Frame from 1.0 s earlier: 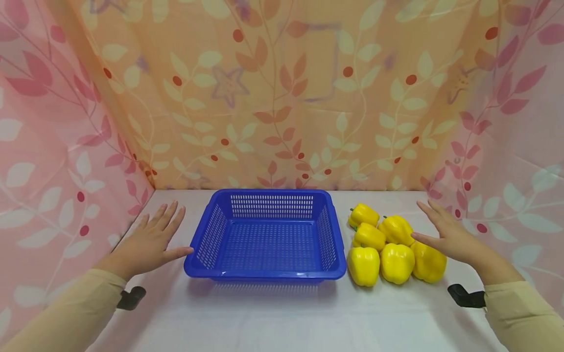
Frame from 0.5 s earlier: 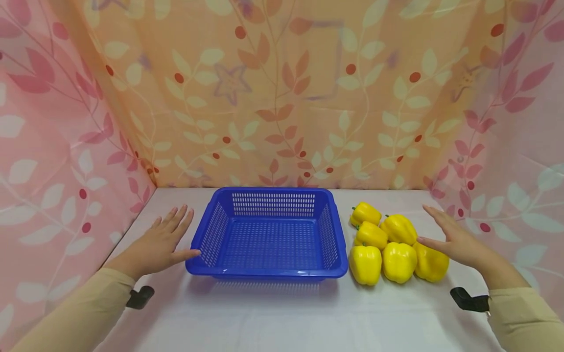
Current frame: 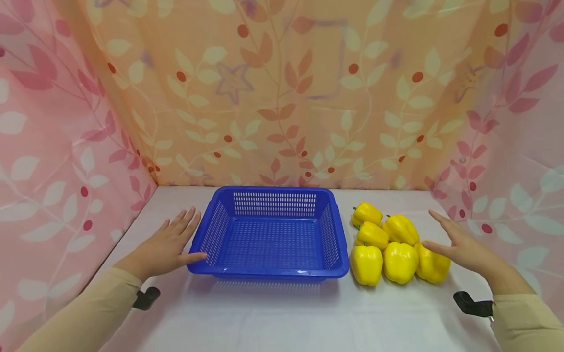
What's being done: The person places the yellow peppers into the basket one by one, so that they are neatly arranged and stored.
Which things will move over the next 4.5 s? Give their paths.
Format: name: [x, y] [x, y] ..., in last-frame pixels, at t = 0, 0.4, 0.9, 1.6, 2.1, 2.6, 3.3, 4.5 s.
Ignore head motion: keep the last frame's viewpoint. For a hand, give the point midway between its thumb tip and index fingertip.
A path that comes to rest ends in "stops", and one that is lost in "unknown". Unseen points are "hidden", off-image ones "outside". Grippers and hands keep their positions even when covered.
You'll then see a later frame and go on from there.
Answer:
yellow bell pepper: [433, 264] [433, 264] [433, 264] [433, 264] [432, 261] [433, 261] [435, 253] [407, 220]
right hand: [427, 227] [427, 235] [429, 245] [433, 257] [434, 259] [434, 261] [439, 254] [411, 218]

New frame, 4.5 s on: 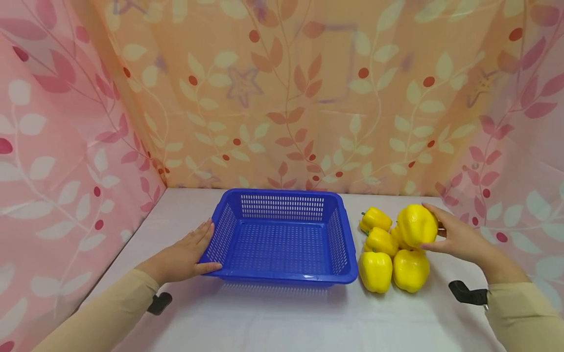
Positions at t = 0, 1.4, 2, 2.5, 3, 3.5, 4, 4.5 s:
yellow bell pepper: [418, 226] [359, 203] [339, 199] [319, 198] [301, 198] [285, 202] [271, 208] [260, 212]
right hand: [421, 224] [361, 200] [340, 197] [318, 196] [301, 197] [281, 205] [268, 209] [258, 211]

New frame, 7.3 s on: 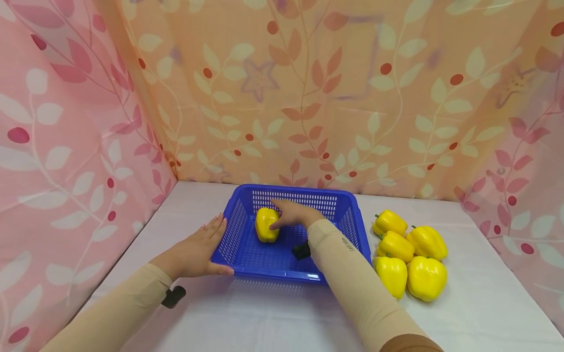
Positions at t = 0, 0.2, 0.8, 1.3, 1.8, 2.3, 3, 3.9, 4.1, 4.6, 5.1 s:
right hand: [267, 215] [267, 210] [276, 201] [290, 195] [313, 193] [336, 193] [372, 208] [404, 238] [407, 242] [418, 253] [424, 267]

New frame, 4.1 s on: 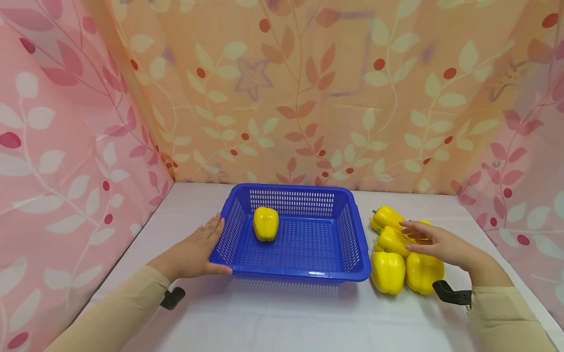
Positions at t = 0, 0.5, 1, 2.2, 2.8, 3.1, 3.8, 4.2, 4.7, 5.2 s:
yellow bell pepper: [425, 274] [425, 274] [425, 274] [425, 274] [425, 273] [425, 274] [425, 273] [431, 267] [420, 242] [398, 228]
right hand: [404, 237] [415, 247] [422, 261] [428, 265] [429, 269] [429, 270] [429, 271] [436, 267] [422, 243] [402, 229]

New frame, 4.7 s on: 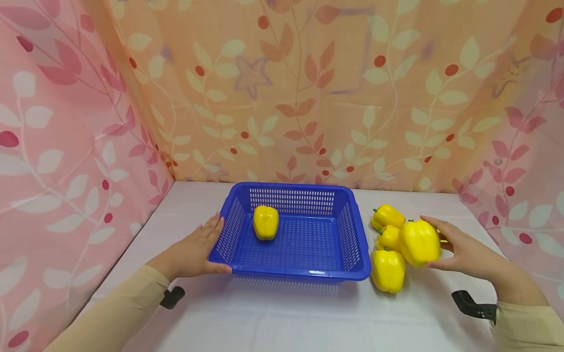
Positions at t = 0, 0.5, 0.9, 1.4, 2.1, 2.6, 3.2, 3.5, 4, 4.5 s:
yellow bell pepper: [420, 242] [398, 228] [386, 221] [371, 216] [348, 211] [330, 209] [309, 207] [302, 208] [296, 209] [297, 216]
right hand: [423, 242] [402, 228] [390, 219] [375, 214] [348, 207] [330, 205] [310, 204] [303, 204] [297, 205] [296, 212]

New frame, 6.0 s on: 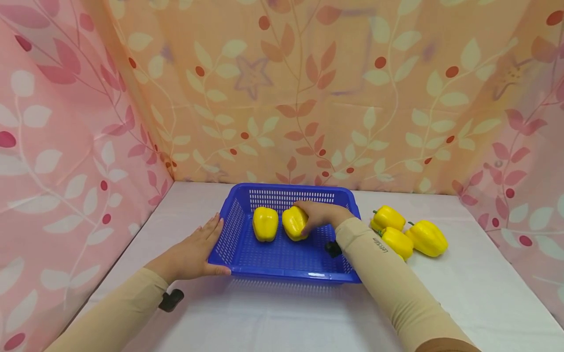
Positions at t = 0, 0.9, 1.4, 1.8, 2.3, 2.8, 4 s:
right hand: [295, 221] [289, 216] [295, 209] [311, 205] [336, 200] [356, 203] [387, 232]

